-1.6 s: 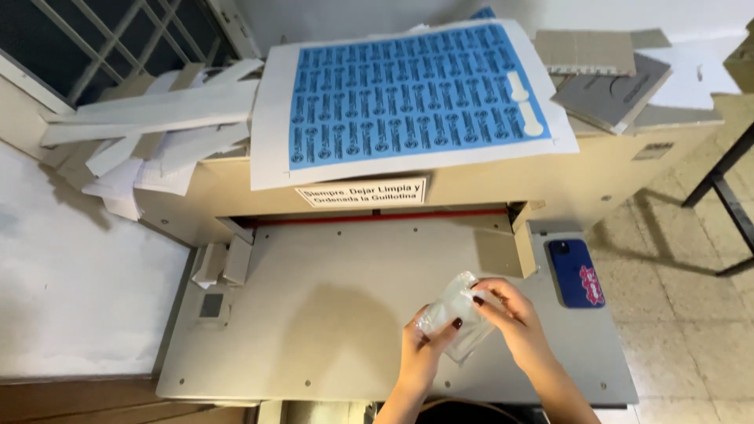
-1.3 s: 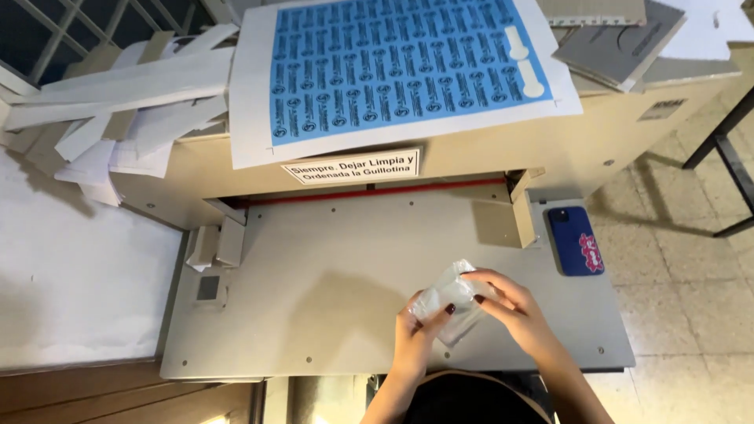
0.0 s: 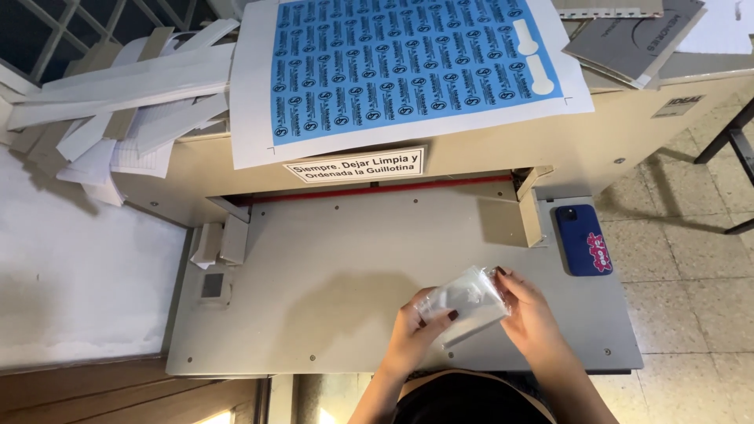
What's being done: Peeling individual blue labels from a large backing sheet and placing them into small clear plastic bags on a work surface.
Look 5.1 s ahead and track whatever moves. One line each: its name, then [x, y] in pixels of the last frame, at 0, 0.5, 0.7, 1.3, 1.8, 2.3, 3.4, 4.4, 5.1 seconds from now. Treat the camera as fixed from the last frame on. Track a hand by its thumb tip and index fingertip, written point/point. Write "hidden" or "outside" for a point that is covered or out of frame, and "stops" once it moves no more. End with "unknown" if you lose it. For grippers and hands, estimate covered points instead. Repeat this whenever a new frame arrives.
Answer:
stack of small clear plastic bags: [465, 306] [454, 302] [454, 300] [466, 289] [468, 289] [464, 272] [461, 291] [453, 285] [455, 282]
crinkled clear plastic wrapper: [459, 299] [446, 290] [448, 288] [466, 278] [471, 278] [466, 265] [462, 288] [453, 287] [455, 283]
left hand: [453, 314]/[452, 296] [437, 307]/[438, 288] [435, 304]/[437, 288] [460, 291]/[454, 264] [460, 279]/[470, 281] [438, 270]/[445, 270] [450, 279]/[458, 280] [428, 295]/[430, 300] [423, 276]/[427, 273]
right hand: [500, 273]/[500, 279] [486, 289]/[487, 272] [492, 289]/[495, 266] [473, 283]/[468, 290] [482, 280]/[475, 288] [490, 277]/[481, 280] [483, 284]/[472, 283] [476, 286]/[469, 286] [463, 297]/[449, 274]

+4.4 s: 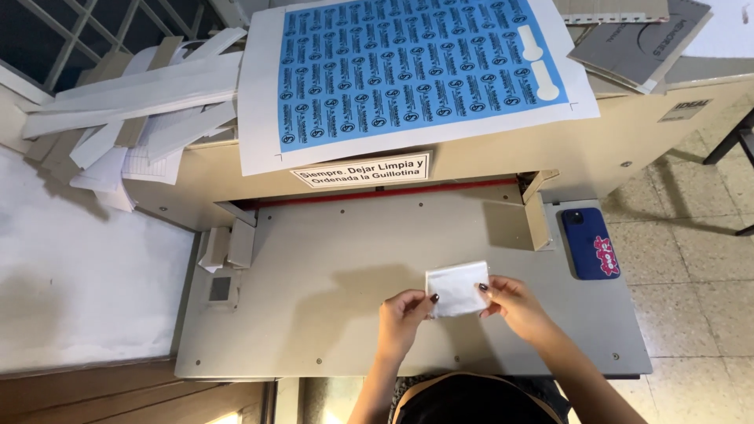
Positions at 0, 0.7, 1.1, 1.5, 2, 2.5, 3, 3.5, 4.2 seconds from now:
stack of small clear plastic bags: [457, 289] [460, 285] [457, 285] [456, 283] [460, 284] [471, 275] [469, 289] [477, 309] [475, 317]
crinkled clear plastic wrapper: [457, 291] [458, 287] [455, 287] [455, 283] [458, 279] [347, 268] [328, 301] [327, 308] [327, 308]
left hand: [433, 298]/[434, 304] [427, 280]/[431, 277] [415, 276]/[421, 277] [428, 274]/[433, 276] [430, 283]/[444, 284] [287, 265]/[296, 263] [337, 291]/[343, 278] [436, 292]/[455, 276] [435, 313]/[468, 287]
right hand: [480, 289]/[473, 289] [467, 301]/[453, 278] [472, 296]/[458, 273] [470, 290]/[465, 288] [468, 286]/[454, 270] [481, 277]/[470, 260] [479, 290]/[468, 267] [484, 305]/[467, 283] [483, 316]/[465, 283]

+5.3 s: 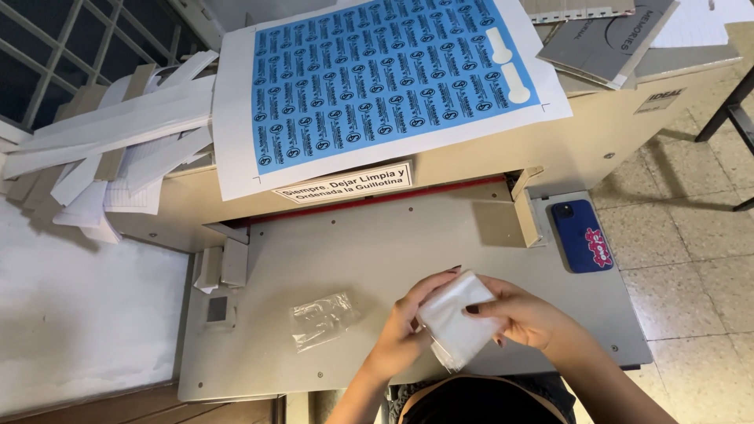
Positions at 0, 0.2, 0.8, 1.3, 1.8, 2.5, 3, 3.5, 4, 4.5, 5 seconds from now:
stack of small clear plastic bags: [461, 318] [464, 320] [468, 316] [471, 314] [468, 315] [463, 316] [462, 310] [460, 301] [456, 293] [453, 294] [449, 293]
left hand: [432, 327]/[454, 276] [438, 330]/[453, 280] [444, 326]/[453, 280] [415, 333]/[429, 282] [420, 323]/[435, 282] [420, 317]/[445, 289] [419, 298]/[433, 294] [425, 292]/[426, 303] [431, 295]/[434, 298] [429, 287]/[428, 302] [423, 278]/[427, 298]
right hand: [467, 314]/[452, 292] [468, 316]/[453, 291] [480, 310]/[458, 299] [481, 308]/[458, 298] [477, 309]/[457, 299] [474, 311]/[458, 298] [469, 309]/[461, 292] [496, 269]/[461, 285] [472, 286]/[468, 274] [471, 289]/[478, 304] [462, 302]/[471, 313]

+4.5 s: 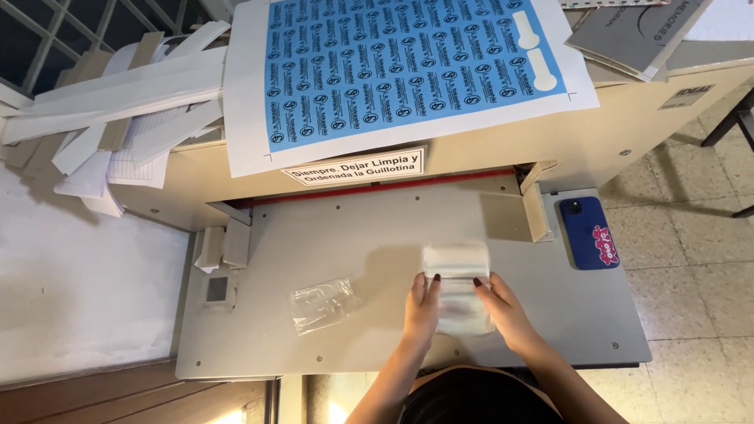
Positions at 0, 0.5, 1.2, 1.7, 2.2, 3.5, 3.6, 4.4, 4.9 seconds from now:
stack of small clear plastic bags: [458, 286] [454, 284] [462, 270] [465, 286] [461, 286] [453, 297] [455, 297] [444, 290] [447, 289]
left hand: [435, 277]/[433, 293] [430, 268]/[432, 288] [452, 290]/[455, 279] [441, 288]/[449, 278] [450, 294]/[439, 272] [432, 288]/[411, 297] [432, 287]/[417, 293] [474, 332]/[448, 280] [480, 332]/[465, 284]
right hand: [477, 282]/[483, 297] [468, 294]/[476, 306] [478, 281]/[472, 263] [480, 297]/[485, 288] [470, 300]/[470, 265] [464, 287]/[461, 284] [466, 288]/[465, 286] [461, 283]/[459, 283] [462, 285]/[458, 263]

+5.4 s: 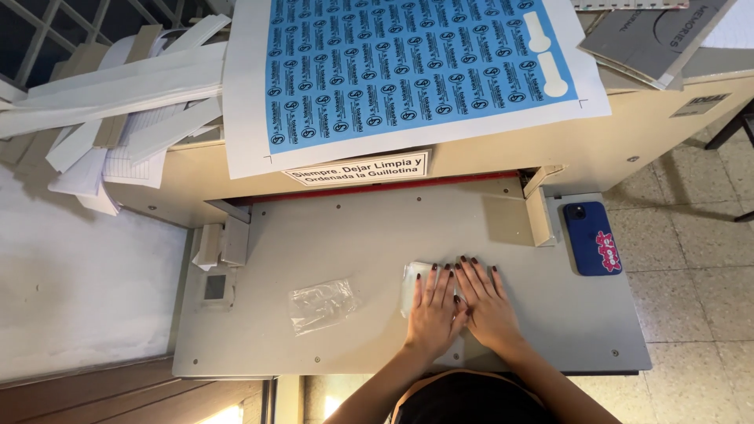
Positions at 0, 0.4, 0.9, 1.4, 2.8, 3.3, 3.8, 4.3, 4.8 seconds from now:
stack of small clear plastic bags: [449, 291] [451, 294] [447, 298] [450, 298] [471, 298] [468, 302] stops
left hand: [467, 308]/[453, 275] [463, 325]/[454, 285] [439, 326]/[434, 290] [446, 328]/[441, 302] [442, 278]/[439, 271] [437, 255]/[437, 250] [442, 250]/[441, 252] stops
right hand: [459, 302]/[457, 269] [459, 302]/[459, 270] [468, 299]/[472, 268] [491, 301]/[491, 283] [472, 258]/[472, 248] [467, 250]/[469, 244] [468, 249]/[466, 249] stops

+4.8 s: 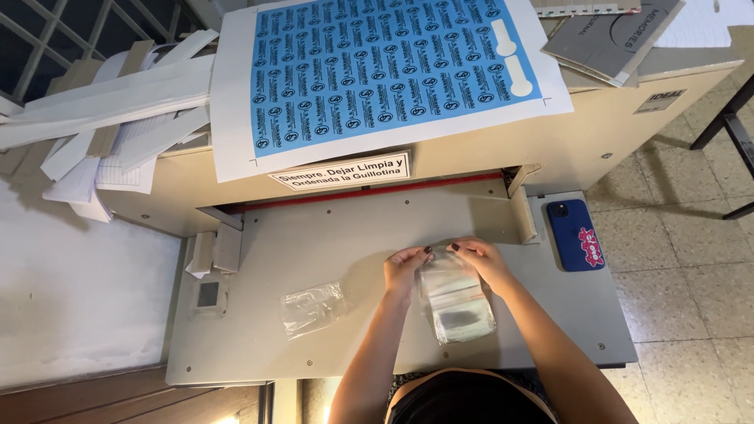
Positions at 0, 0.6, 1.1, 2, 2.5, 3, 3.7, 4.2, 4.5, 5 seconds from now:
stack of small clear plastic bags: [457, 299] [456, 299] [456, 298] [459, 296] [460, 272] [455, 250] [485, 228] [496, 225] [493, 224] [474, 236]
single clear plastic bag: hidden hidden hidden hidden [458, 309] [458, 309] [458, 292] stops
left hand: [431, 248]/[429, 249] [431, 267]/[427, 254] [455, 322]/[446, 287] [434, 304]/[443, 298] [433, 278]/[431, 266] [450, 330]/[457, 305] [456, 329]/[462, 297] [452, 319]/[465, 291] [460, 313]/[469, 283] [458, 315]/[467, 286]
right hand: [453, 245]/[451, 246] [456, 248]/[456, 246] [465, 251]/[463, 241] [493, 297]/[473, 284] [476, 286]/[488, 288] [468, 263]/[476, 268] [492, 245]/[494, 241] [501, 241]/[502, 240] [497, 240]/[497, 240] [489, 250]/[490, 249]

